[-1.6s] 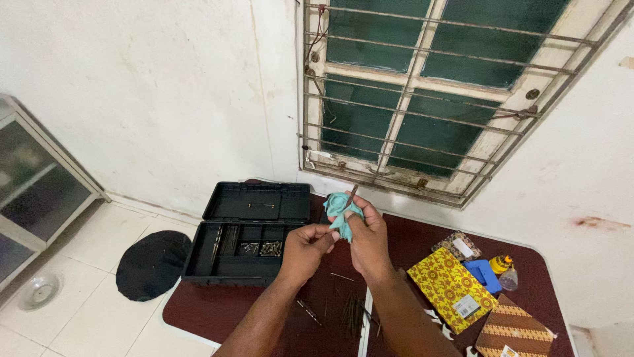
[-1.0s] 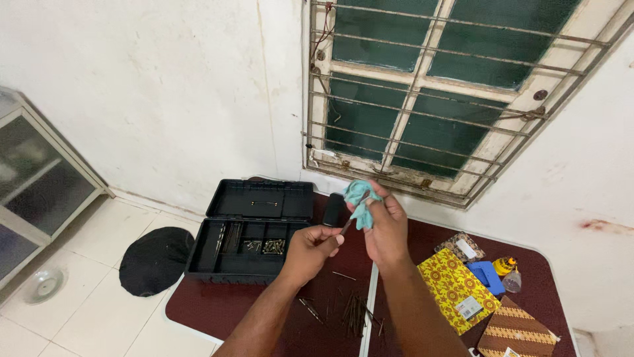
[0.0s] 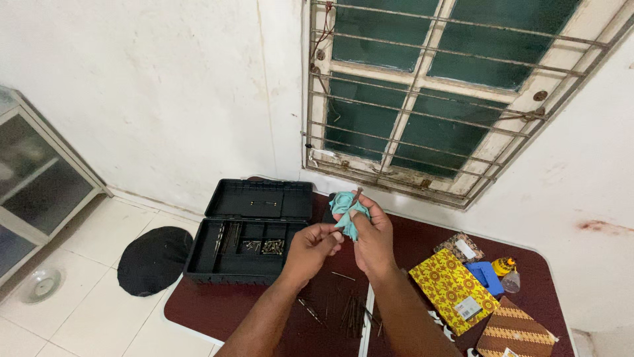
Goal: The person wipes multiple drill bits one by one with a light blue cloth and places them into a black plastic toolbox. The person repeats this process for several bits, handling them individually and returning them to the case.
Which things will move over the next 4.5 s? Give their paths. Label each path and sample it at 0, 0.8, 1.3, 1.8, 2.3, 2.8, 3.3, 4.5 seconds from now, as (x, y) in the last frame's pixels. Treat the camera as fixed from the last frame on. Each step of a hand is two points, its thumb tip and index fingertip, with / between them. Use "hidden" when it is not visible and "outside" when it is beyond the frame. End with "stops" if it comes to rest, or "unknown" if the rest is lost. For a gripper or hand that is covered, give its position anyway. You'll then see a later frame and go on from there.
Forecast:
light blue cloth: (347, 211) (347, 209) (334, 217) (337, 231) (333, 233) (363, 205) (348, 218) (361, 203)
dark metal drill bit: (351, 207) (338, 226) (338, 204) (327, 212) (314, 212) (339, 218) (345, 214) (339, 221)
left hand: (338, 237)/(341, 232) (338, 238)/(332, 232) (331, 236)/(328, 233) (325, 218)/(326, 204) (309, 199)/(307, 201) (325, 225)/(322, 227) (326, 224)/(326, 224) (327, 229)/(333, 226)
right hand: (354, 211)/(352, 196) (355, 205)/(353, 191) (336, 216)/(334, 200) (334, 227)/(328, 212) (332, 231)/(326, 216) (368, 204)/(368, 189) (363, 215)/(353, 203) (370, 198)/(370, 186)

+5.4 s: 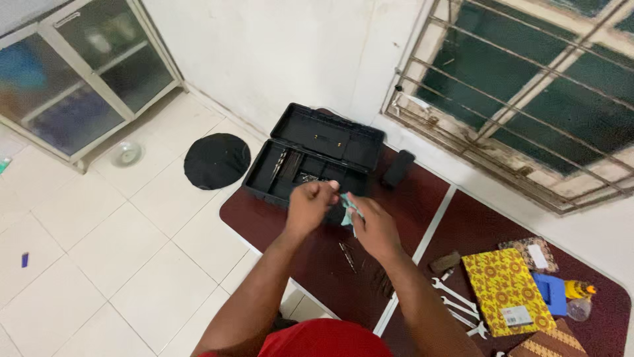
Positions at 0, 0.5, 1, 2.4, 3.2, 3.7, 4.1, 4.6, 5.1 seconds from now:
light blue cloth: (349, 209) (299, 221) (281, 196) (292, 191) (404, 265) (429, 288) (426, 292) (421, 274) (433, 241)
dark metal drill bit: (339, 197) (286, 192) (269, 176) hidden hidden hidden hidden hidden hidden
rusty brown drill bit: hidden hidden hidden hidden hidden hidden hidden (393, 258) (420, 252)
left hand: (332, 186)/(335, 192) (290, 202)/(295, 205) (267, 179)/(264, 180) (275, 168)/(274, 168) (364, 233)/(363, 229) (375, 277)/(370, 275) (373, 280)/(366, 277) (387, 266)/(385, 260) (417, 260)/(420, 258)
right hand: (350, 211)/(349, 192) (295, 213)/(295, 204) (280, 190)/(284, 182) (297, 187)/(298, 181) (408, 260)/(413, 251) (433, 291)/(433, 275) (432, 296)/(430, 280) (428, 272)/(428, 260) (439, 243)/(438, 230)

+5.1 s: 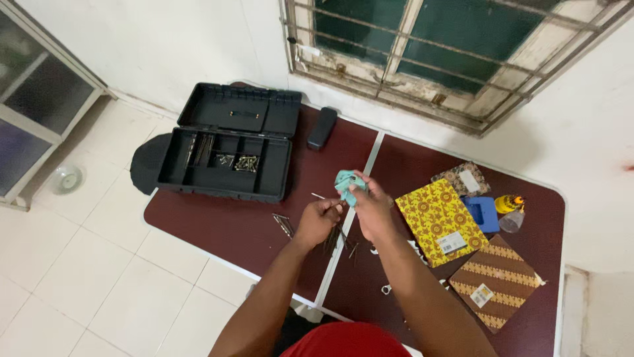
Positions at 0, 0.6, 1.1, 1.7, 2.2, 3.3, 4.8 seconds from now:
light blue cloth: (348, 185) (350, 185) (347, 186) (347, 200) (365, 173) (336, 180) (335, 161)
rusty brown drill bit: (343, 199) (350, 185) (346, 180) (338, 180) (334, 173) (324, 166) (340, 157)
left hand: (340, 208)/(345, 206) (344, 203)/(348, 197) (337, 204)/(335, 189) (335, 169)/(336, 166) (338, 173)/(337, 165) (317, 162)/(315, 161) (326, 173)/(331, 177)
right hand: (352, 186)/(352, 173) (353, 182)/(350, 172) (346, 184)/(344, 175) (340, 197)/(341, 184) (362, 177)/(365, 158) (337, 188)/(338, 163) (345, 157)/(337, 152)

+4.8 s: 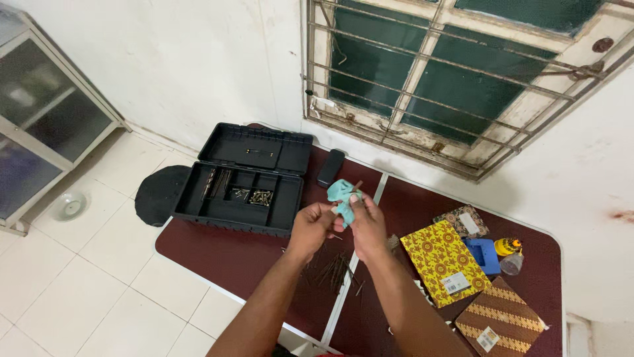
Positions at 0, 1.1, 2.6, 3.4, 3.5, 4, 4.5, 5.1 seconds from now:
light blue cloth: (343, 198) (301, 204) (264, 184) (316, 178) (325, 173) (309, 183) (300, 185) (304, 182)
rusty brown drill bit: (348, 195) (285, 204) (262, 201) (297, 194) (302, 191) (300, 196) (297, 188) (297, 189)
left hand: (334, 209)/(339, 213) (271, 209)/(271, 207) (261, 210)/(267, 206) (296, 203)/(292, 201) (297, 204)/(295, 199) (302, 200)/(307, 196) (293, 203)/(292, 195) (300, 201)/(298, 198)
right hand: (353, 195)/(345, 191) (302, 200)/(300, 194) (265, 183)/(265, 174) (318, 175)/(317, 164) (330, 172)/(329, 159) (312, 179)/(306, 170) (304, 180)/(300, 174) (308, 175)/(303, 171)

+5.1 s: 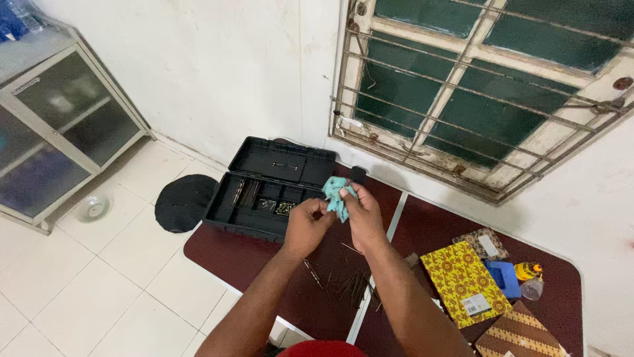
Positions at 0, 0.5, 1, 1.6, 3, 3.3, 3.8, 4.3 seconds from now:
light blue cloth: (338, 196) (338, 198) (341, 193) (336, 196) (337, 214) (337, 212) (342, 206) (340, 200)
rusty brown drill bit: (332, 203) (341, 192) (335, 207) (333, 208) (332, 197) (327, 193) (328, 193) (321, 192)
left hand: (334, 214)/(332, 212) (329, 211)/(334, 207) (332, 215)/(329, 209) (331, 211)/(338, 214) (332, 191)/(337, 184) (329, 185)/(327, 183) (321, 180)/(315, 178) (310, 178)/(306, 187)
right hand: (343, 190)/(338, 186) (342, 191)/(337, 187) (347, 187)/(343, 182) (342, 191)/(337, 187) (331, 206)/(329, 203) (333, 206)/(329, 202) (336, 206)/(338, 192) (338, 208)/(338, 189)

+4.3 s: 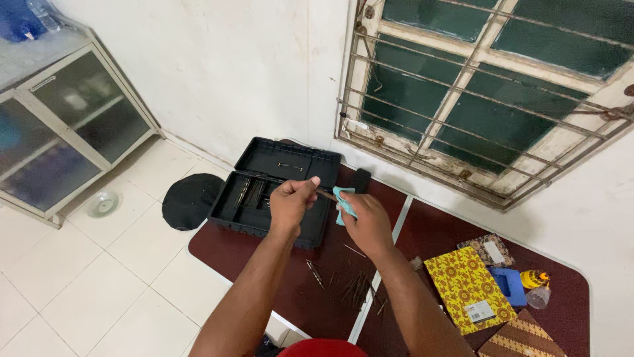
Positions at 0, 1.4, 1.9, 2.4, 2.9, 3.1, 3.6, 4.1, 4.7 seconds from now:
light blue cloth: (344, 203) (337, 212) (330, 222) (302, 243) (269, 225) (263, 219) (262, 211) (265, 212) (269, 216)
rusty brown drill bit: (325, 194) (330, 199) (318, 208) (272, 221) (251, 221) (241, 205) hidden hidden hidden
left hand: (314, 181)/(310, 188) (330, 195)/(328, 189) (314, 203)/(314, 197) (271, 211)/(274, 222) (254, 220)/(256, 218) (245, 211)/(241, 206) (241, 201)/(242, 201) (239, 198)/(243, 198) (246, 198)/(245, 194)
right hand: (341, 211)/(342, 192) (331, 213)/(338, 199) (326, 219)/(329, 210) (298, 240)/(303, 234) (267, 218)/(270, 214) (261, 214)/(263, 208) (264, 211)/(265, 201) (267, 211)/(268, 202) (270, 214)/(273, 205)

